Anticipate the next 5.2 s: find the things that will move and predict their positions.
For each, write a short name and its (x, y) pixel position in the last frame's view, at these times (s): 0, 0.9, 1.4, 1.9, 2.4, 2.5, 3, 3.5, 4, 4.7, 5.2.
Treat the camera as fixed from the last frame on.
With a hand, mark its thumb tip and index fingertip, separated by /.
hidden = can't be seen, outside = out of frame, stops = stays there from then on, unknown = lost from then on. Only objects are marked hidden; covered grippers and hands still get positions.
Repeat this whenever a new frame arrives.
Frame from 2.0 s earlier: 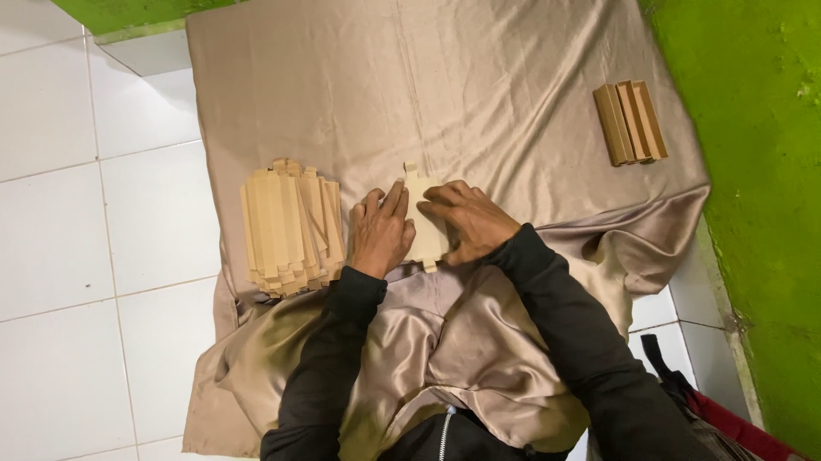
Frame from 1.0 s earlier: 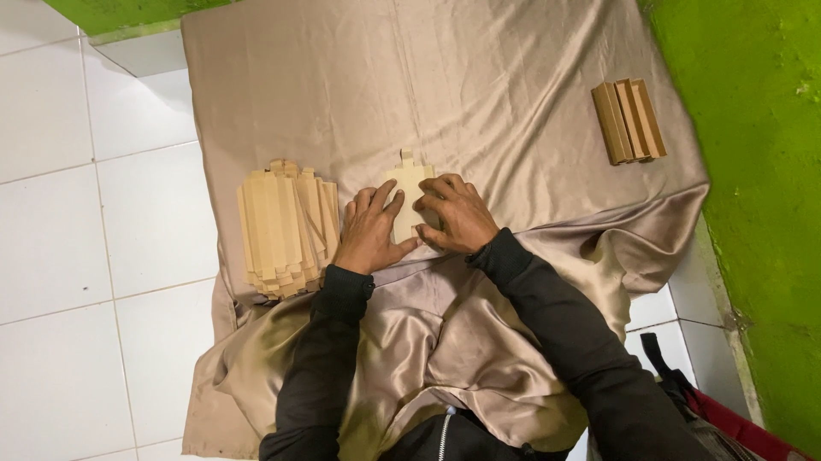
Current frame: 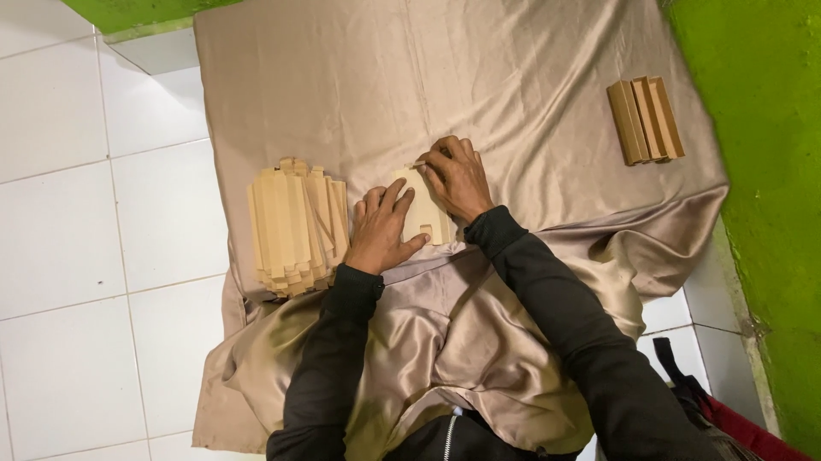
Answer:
left hand: (424, 240)/(412, 194) (429, 239)/(413, 192) (411, 213)/(393, 172) (407, 211)/(383, 196) (409, 207)/(382, 201) (408, 205)/(381, 198) (406, 204)/(378, 197) (377, 224)/(383, 199) (379, 217)/(384, 198) (381, 219)/(383, 200) (385, 212)/(381, 196)
right hand: (423, 168)/(419, 164) (431, 197)/(413, 179) (435, 225)/(422, 194) (448, 233)/(437, 190) (464, 194)/(467, 184) (465, 194)/(469, 185) (463, 191)/(466, 195) (474, 204)/(468, 194) (465, 205)/(463, 187) (462, 200)/(464, 186) (456, 203)/(463, 185)

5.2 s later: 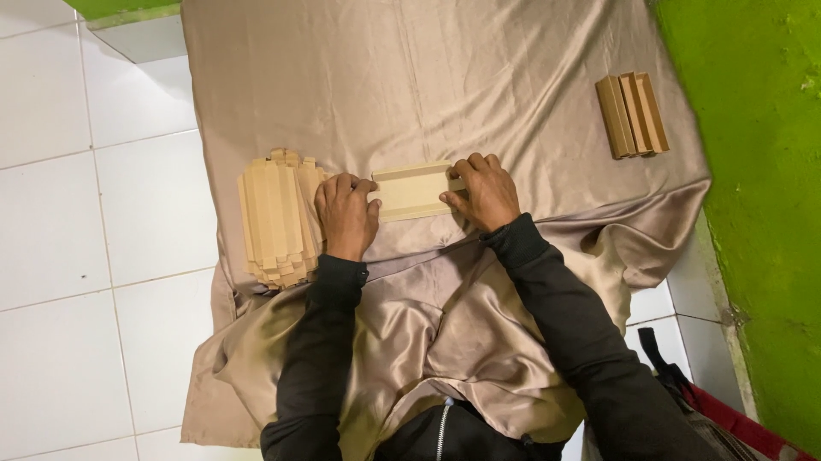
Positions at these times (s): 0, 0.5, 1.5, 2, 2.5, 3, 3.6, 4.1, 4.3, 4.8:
tan cardboard box blank: (413, 192) (415, 191) (413, 182) (412, 182) (411, 184) (405, 173) (410, 184) stops
left hand: (377, 205)/(373, 189) (374, 208)/(379, 191) (381, 196)/(377, 197) (410, 202)/(406, 200) (402, 211)/(396, 195) (398, 207)/(395, 198) (407, 216)/(406, 209) (384, 202)/(385, 201) (386, 200)/(382, 198) (393, 198)/(375, 186)
right hand: (448, 196)/(454, 178) (453, 190)/(452, 194) (440, 195)/(442, 192) (433, 209)/(430, 207) (434, 203)/(430, 196) (431, 199)/(426, 186) (425, 189)/(435, 187) (439, 193)/(445, 190) (437, 193)/(452, 191) (440, 193)/(452, 171)

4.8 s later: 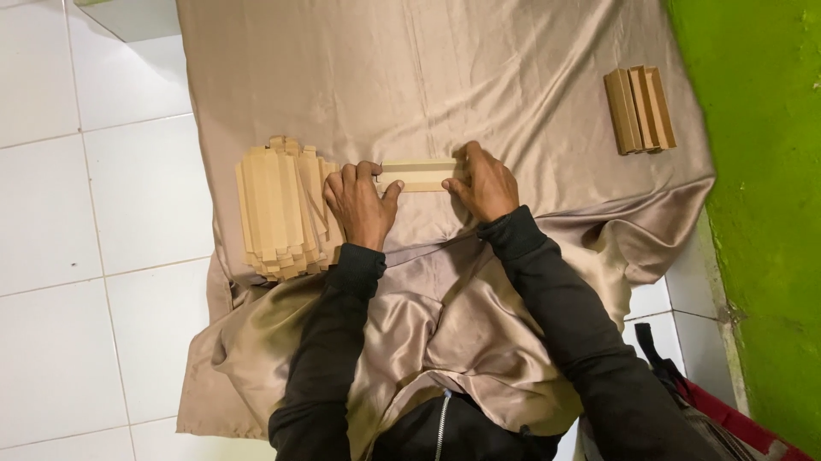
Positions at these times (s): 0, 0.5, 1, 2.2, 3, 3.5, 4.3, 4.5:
left hand: (396, 188)/(378, 175) (416, 196)/(405, 181) (391, 186)/(398, 178) (399, 191)/(399, 178) (387, 186)/(378, 173) (387, 187)/(385, 178) (418, 197)/(416, 187) (420, 192)/(420, 189)
right hand: (444, 184)/(457, 161) (436, 214)/(435, 207) (431, 190)/(435, 187) (429, 186)/(432, 179) (442, 177)/(455, 167) (439, 177)/(448, 170) (451, 188)/(454, 183) (452, 190)/(453, 174)

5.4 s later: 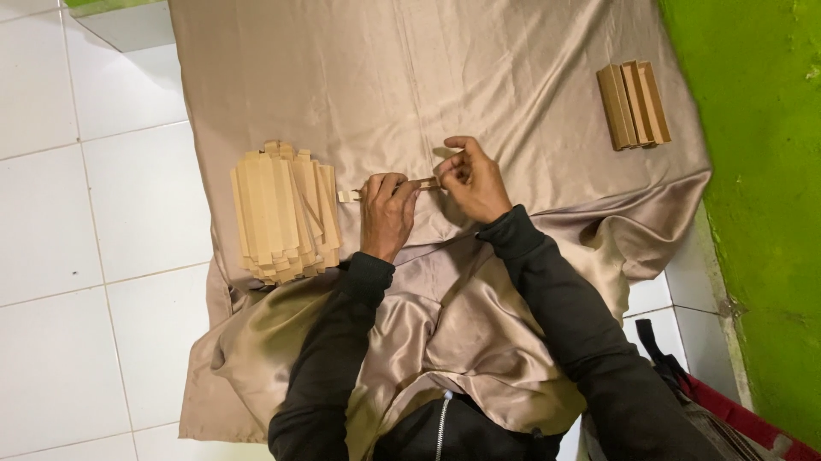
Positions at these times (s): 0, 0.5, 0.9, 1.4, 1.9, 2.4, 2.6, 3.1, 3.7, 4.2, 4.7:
tan cardboard box blank: (404, 187) (407, 198) (414, 186) (403, 191) (416, 185) (412, 185) (410, 187) (413, 187) (417, 183) (420, 172) (692, 69)
tan cardboard box blank: (264, 206) (264, 206) (264, 206) (264, 206) (264, 206) (264, 206) (264, 206) (264, 206) (264, 206) (264, 206) (283, 207)
left hand: (415, 191)/(417, 190) (425, 197)/(426, 194) (425, 206)/(420, 192) (411, 191)/(371, 159) (421, 197)/(412, 181) (419, 192)/(412, 181) (420, 192)/(411, 181) (423, 194)/(414, 182) (391, 199)/(391, 181) (392, 189)/(390, 175) (321, 192)/(258, 159)
right hand: (447, 176)/(447, 144) (440, 183)/(449, 160) (431, 172)/(431, 156) (433, 188)/(423, 168) (448, 182)/(447, 175) (440, 174)/(444, 154) (433, 180)/(429, 155) (433, 176)/(436, 162) (450, 183)/(451, 170) (447, 178)/(438, 162) (693, 113)/(697, 90)

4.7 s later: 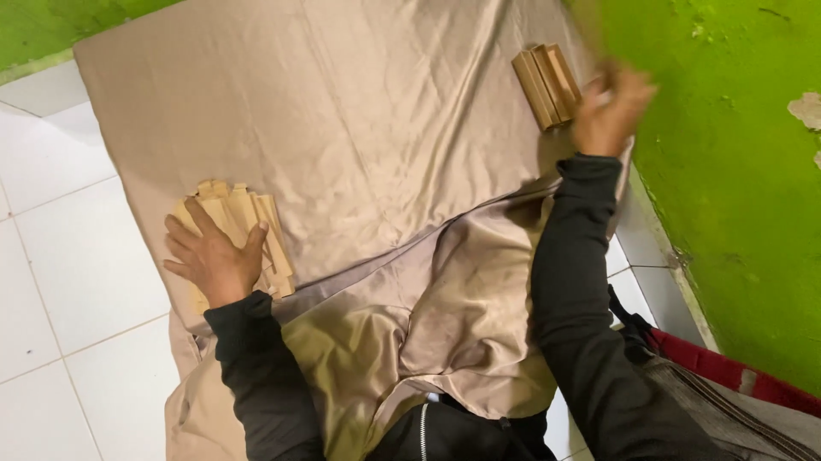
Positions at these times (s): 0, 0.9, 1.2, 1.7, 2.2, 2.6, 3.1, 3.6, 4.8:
tan cardboard box blank: (589, 45) (549, 79) stops
tan cardboard box blank: (224, 246) (212, 237) (206, 240) (294, 217) (357, 190) (352, 207) (358, 207) (355, 201) (346, 196)
left hand: (262, 223)/(189, 202) (244, 230)/(167, 209) (237, 224)/(160, 209) (286, 236)/(234, 185) (307, 203)/(296, 181) (292, 197)/(308, 200) (296, 198)/(324, 193) (302, 197)/(247, 186) (345, 216)/(348, 211)
right hand: (600, 85)/(599, 63) (433, 142)/(436, 123) (384, 188)/(381, 172) (339, 239)/(328, 201) (388, 154)/(389, 169) (378, 168)/(388, 184) (390, 147)/(369, 180) (387, 151)/(406, 121) (362, 208)/(365, 203)

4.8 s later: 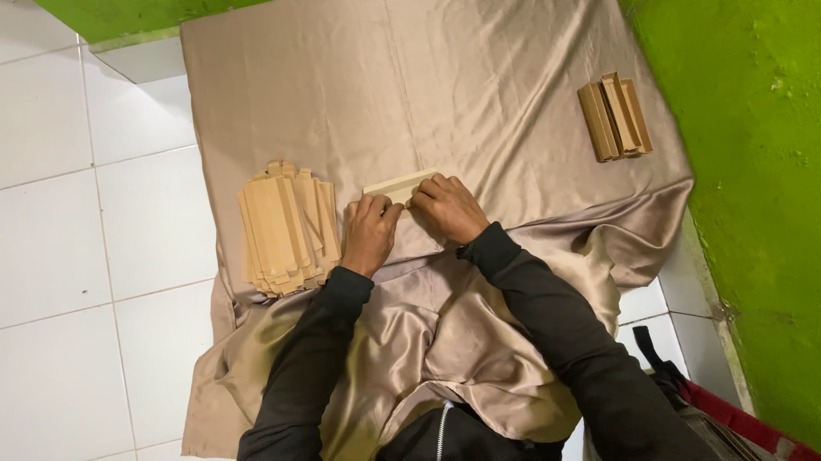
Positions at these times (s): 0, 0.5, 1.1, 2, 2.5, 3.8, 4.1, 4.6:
tan cardboard box blank: (403, 193) (400, 190) (396, 192) (405, 193) (408, 212) (395, 199) stops
left hand: (397, 213)/(401, 208) (393, 211)/(390, 211) (404, 230)/(373, 212) (411, 216)/(398, 204) (395, 214)/(408, 204) (389, 222)/(378, 211) (392, 221)/(385, 201) (381, 211)/(385, 203)
right hand: (413, 207)/(417, 204) (410, 208)/(412, 211) (424, 217)/(425, 203) (431, 198)/(430, 168) (433, 232)/(418, 214) (428, 217)/(417, 205) (413, 212)/(408, 199) (427, 200)/(424, 200)

